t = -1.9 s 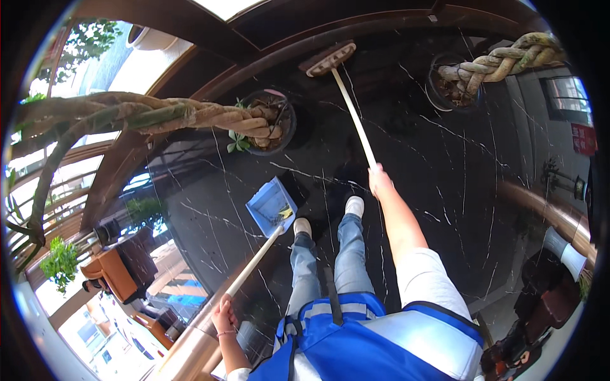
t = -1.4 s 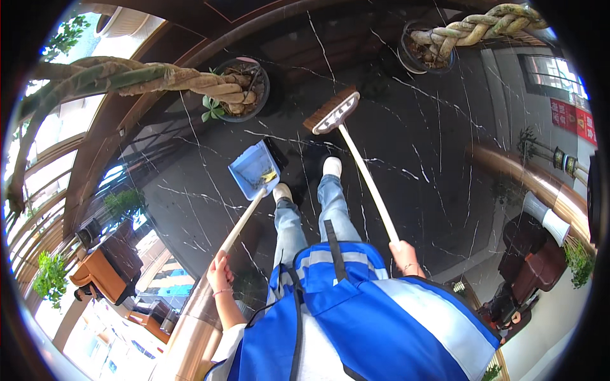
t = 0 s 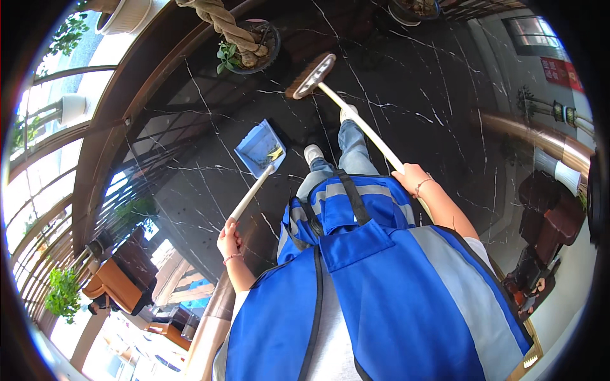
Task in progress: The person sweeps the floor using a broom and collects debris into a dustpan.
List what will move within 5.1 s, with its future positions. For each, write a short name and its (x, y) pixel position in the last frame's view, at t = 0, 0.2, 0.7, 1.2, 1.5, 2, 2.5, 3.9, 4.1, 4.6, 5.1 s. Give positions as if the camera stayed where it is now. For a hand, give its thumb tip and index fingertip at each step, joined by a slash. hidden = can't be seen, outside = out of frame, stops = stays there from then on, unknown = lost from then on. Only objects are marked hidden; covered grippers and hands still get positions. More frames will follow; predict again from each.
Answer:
broom with cream handle and brown bristles: (351, 112) (316, 119) (312, 95) (397, 103) (397, 105) (406, 110) (400, 95) (416, 82) (417, 82) (415, 46) (456, 116)
blue long-handled dustpan: (263, 156) (254, 166) (256, 192) (272, 175) (284, 149) (307, 126) (297, 120) (325, 74) (330, 82) (350, 91) (366, 93)
left hand: (233, 224)/(236, 224) (236, 239)/(239, 238) (250, 258)/(254, 258) (255, 238)/(260, 240) (273, 210)/(277, 213) (279, 192)/(281, 193) (278, 179)/(277, 181) (313, 138)/(306, 139) (314, 136)/(306, 136) (315, 138)/(316, 140) (331, 125)/(333, 129)
right hand: (395, 172)/(403, 178) (369, 166)/(381, 173) (369, 101)/(379, 97) (453, 144)/(466, 155) (452, 149)/(463, 157) (468, 168)/(471, 168) (452, 164)/(457, 174) (465, 157)/(470, 165) (457, 154)/(459, 162) (443, 89)/(446, 98) (476, 179)/(475, 192)

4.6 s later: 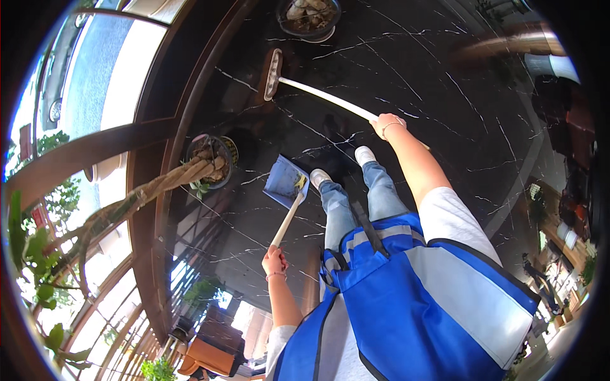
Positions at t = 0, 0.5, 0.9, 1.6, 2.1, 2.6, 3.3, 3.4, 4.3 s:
broom with cream handle and brown bristles: (322, 95) (408, 132) (383, 97) (399, 108) (416, 103) (392, 102) (494, 141) (499, 154) (478, 214)
blue long-handled dustpan: (290, 188) (305, 179) (307, 177) (290, 182) (293, 185) (312, 183) (335, 202) (334, 202) (418, 157)
left hand: (279, 249)/(281, 249) (284, 236)/(288, 237) (289, 237)/(292, 236) (273, 242)/(275, 243) (273, 247)/(275, 248) (304, 252)/(306, 255) (308, 274)/(311, 277) (308, 273)/(311, 275) (389, 180)/(381, 187)
right hand: (374, 124)/(385, 126) (455, 192)/(462, 201) (433, 145)/(439, 156) (452, 165)/(460, 176) (445, 154)/(443, 170) (369, 141)/(362, 154) (513, 175)/(517, 181) (515, 200)/(518, 205) (463, 261)/(460, 264)

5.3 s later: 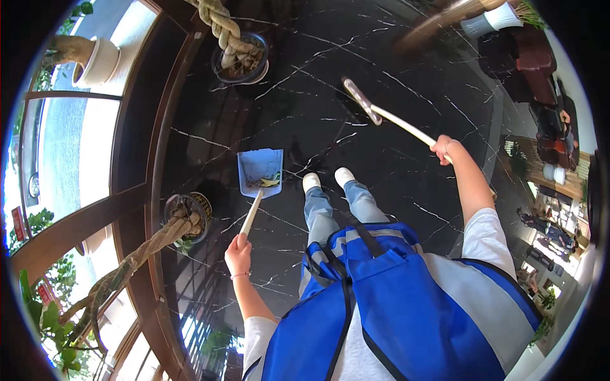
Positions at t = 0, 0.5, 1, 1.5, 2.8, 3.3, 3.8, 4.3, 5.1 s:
broom with cream handle and brown bristles: (399, 123) (330, 118) (330, 180) (333, 125) (420, 147) (433, 130) (429, 94) (433, 47) outside
blue long-handled dustpan: (260, 179) (258, 175) (255, 180) (262, 206) (307, 208) (328, 185) (328, 100) (347, 24) outside
left hand: (247, 244)/(242, 238) (248, 221)/(243, 214) (251, 219)/(250, 217) (265, 261)/(261, 260) (342, 265)/(344, 268) (345, 243)/(353, 249) (335, 157)/(338, 166) (346, 62)/(349, 68) (352, 12)/(355, 14)
right hand: (432, 150)/(437, 155) (372, 138)/(375, 138) (386, 188)/(380, 181) (380, 146)/(380, 140) (455, 164)/(455, 169) (461, 152)/(466, 153) (463, 128)/(471, 131) (456, 81)/(460, 87) (423, 4)/(426, 5)

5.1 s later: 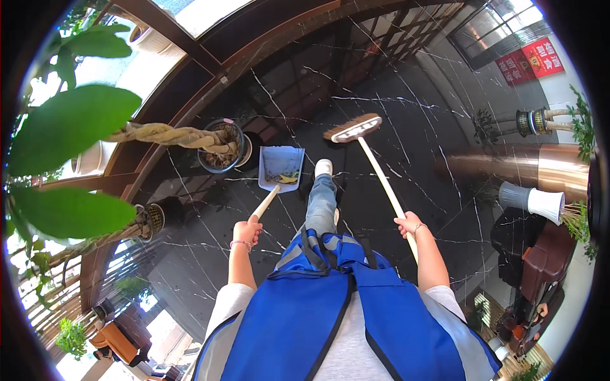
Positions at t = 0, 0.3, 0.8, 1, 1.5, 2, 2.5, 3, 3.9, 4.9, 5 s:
broom with cream handle and brown bristles: (380, 173) (341, 127) (289, 74) (265, 55) (314, 80) (307, 73) (291, 74) (354, 69) (310, 41) (377, 95) (383, 84)
blue long-handled dustpan: (280, 174) (281, 152) (281, 127) (278, 113) (273, 104) (277, 116) (284, 125) (276, 113) (284, 88) (287, 129) (290, 129)
left hand: (260, 223)/(258, 229) (260, 207)/(258, 213) (271, 188)/(270, 195) (281, 179)/(280, 185) (279, 166)/(281, 172) (293, 178)/(293, 184) (307, 185)/(309, 190) (291, 173)/(293, 178) (270, 145)/(271, 151) (263, 189)/(265, 196) (268, 188)/(269, 195)
right hand: (395, 220)/(400, 221) (371, 166)/(375, 170) (330, 92)/(336, 98) (292, 68)/(297, 70) (361, 97)/(365, 96) (359, 82)/(362, 79) (322, 67)/(323, 64) (400, 75)/(406, 75) (318, 53)/(321, 59) (401, 125)/(407, 131) (408, 114)/(415, 119)

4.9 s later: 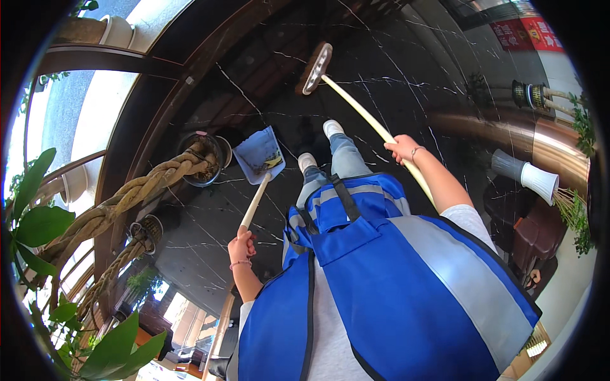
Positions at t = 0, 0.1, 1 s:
broom with cream handle and brown bristles: (358, 108) (366, 93) (380, 102)
blue long-handled dustpan: (261, 162) (264, 161) (301, 146)
left hand: (250, 232)/(253, 237) (254, 231)/(256, 236) (298, 233)/(303, 238)
right hand: (385, 144)/(393, 151) (395, 132)/(402, 136) (424, 145)/(424, 135)

